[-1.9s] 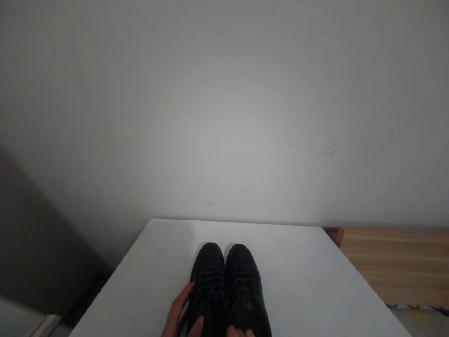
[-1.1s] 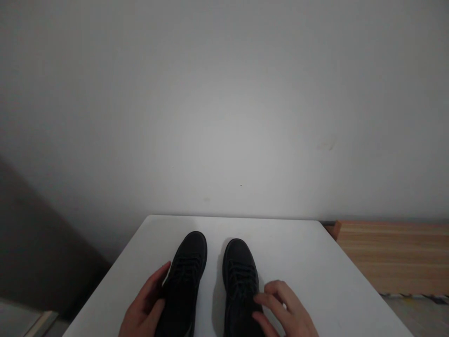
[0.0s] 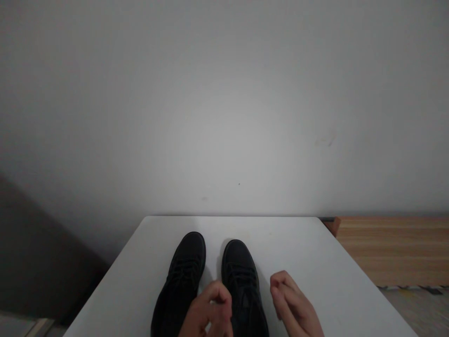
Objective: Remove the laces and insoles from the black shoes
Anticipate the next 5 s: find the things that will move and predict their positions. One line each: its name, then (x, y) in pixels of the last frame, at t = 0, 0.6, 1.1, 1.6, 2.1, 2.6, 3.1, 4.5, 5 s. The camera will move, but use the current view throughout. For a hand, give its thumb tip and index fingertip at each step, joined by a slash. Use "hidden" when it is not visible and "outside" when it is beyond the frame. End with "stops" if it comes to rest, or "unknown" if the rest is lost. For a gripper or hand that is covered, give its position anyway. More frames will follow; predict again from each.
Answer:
black shoelace: (242, 278) (245, 284) (266, 317) (243, 282) (245, 277) (243, 280) (242, 273) (240, 267) (254, 246)
left hand: (234, 307)/outside (231, 295)/(240, 299) (241, 316)/(250, 316) (227, 287)/(232, 291) (228, 290)/(234, 276) (227, 292)/(233, 305) (224, 278)/(231, 283) unknown
right hand: (271, 290)/(272, 313) (256, 284)/(257, 294) (293, 308)/(268, 311) (255, 284)/(254, 291) (263, 279)/(264, 274) (278, 298)/(265, 298) (257, 275)/(255, 281) (245, 267)/(244, 266) (250, 227)/(253, 235)

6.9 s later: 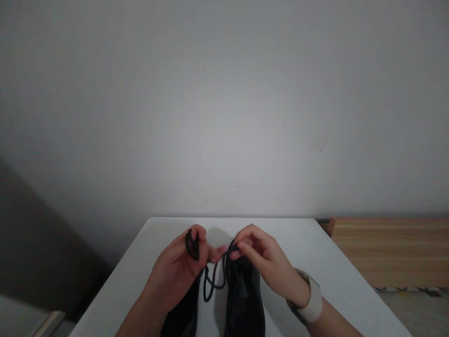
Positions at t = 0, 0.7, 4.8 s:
black shoe: (244, 295) (239, 284) (243, 290)
black shoelace: (214, 273) hidden (126, 319)
left hand: (200, 232)/(204, 240) (237, 309)/(233, 274) unknown
right hand: (238, 242)/(237, 245) (250, 286)/(237, 264) (240, 309)/(238, 313)

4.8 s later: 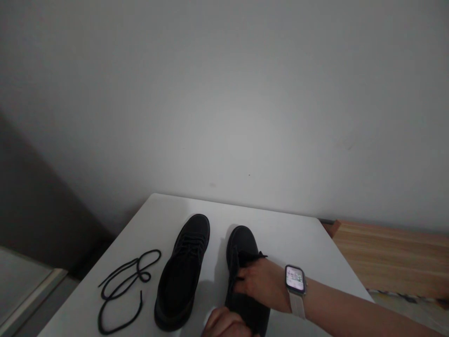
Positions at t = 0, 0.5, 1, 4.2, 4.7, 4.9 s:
black shoe: (244, 276) (244, 276) (242, 285) hidden (301, 279) (301, 279)
black shoe: (183, 271) (183, 271) (183, 271) hidden (235, 285) (235, 285)
black shoelace: (190, 245) (190, 245) (190, 245) (190, 245) (230, 269) (231, 269)
dark gray insole: hidden hidden (255, 300) (147, 284) stops
right hand: (240, 293)/(237, 295) (238, 295)/(243, 299) (260, 288)/(245, 294) unknown

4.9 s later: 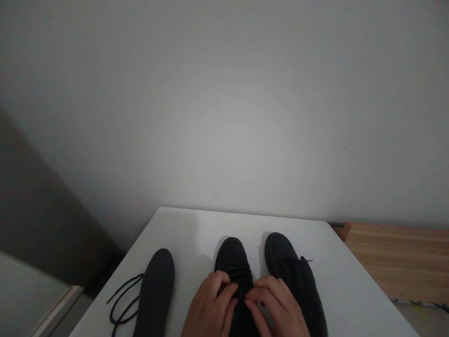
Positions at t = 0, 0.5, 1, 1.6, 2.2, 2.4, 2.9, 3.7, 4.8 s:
black shoelace: (239, 279) (239, 278) (239, 277) (241, 289) (242, 287) (244, 284) (242, 276) (242, 279) (239, 270)
left hand: (228, 298)/(240, 289) (223, 306)/(239, 317) (226, 284)/(229, 291) (221, 288)/(225, 296) (227, 295)/(229, 297) (233, 281)/(232, 284) (220, 275)/(229, 271) (241, 330)/outside (198, 253)/(205, 243)
right hand: (251, 300)/(247, 304) (256, 288)/(248, 280) (250, 271)/(250, 278) (263, 277)/(250, 280) (256, 281)/(253, 286) (256, 273)/(256, 277) (263, 260)/(260, 252) (258, 293)/(255, 307) (277, 247)/(273, 238)

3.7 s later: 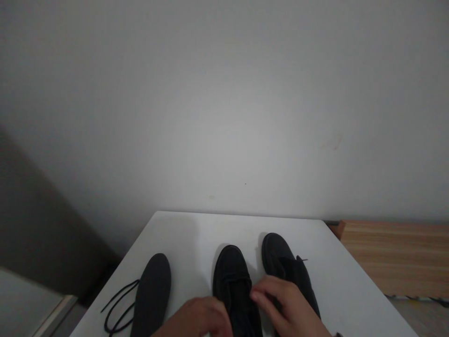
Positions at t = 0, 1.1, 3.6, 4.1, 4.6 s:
black shoe: (236, 294) (236, 294) hidden hidden (246, 285)
black shoelace: (237, 281) (234, 272) (272, 193) (291, 158) (216, 220)
left hand: (236, 333)/outside (194, 256)/(201, 247) unknown
right hand: (253, 295)/(250, 309) (272, 248)/(268, 238) (288, 161)/(293, 166) (329, 117)/(336, 122) (238, 168)/(239, 173)

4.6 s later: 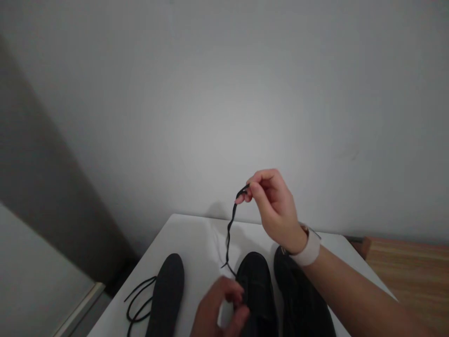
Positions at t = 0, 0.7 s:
black shoelace: (231, 225) (243, 248)
left hand: (246, 308)/(247, 299) (240, 264)/(243, 273)
right hand: (252, 179)/(252, 183) (272, 222)/(266, 230)

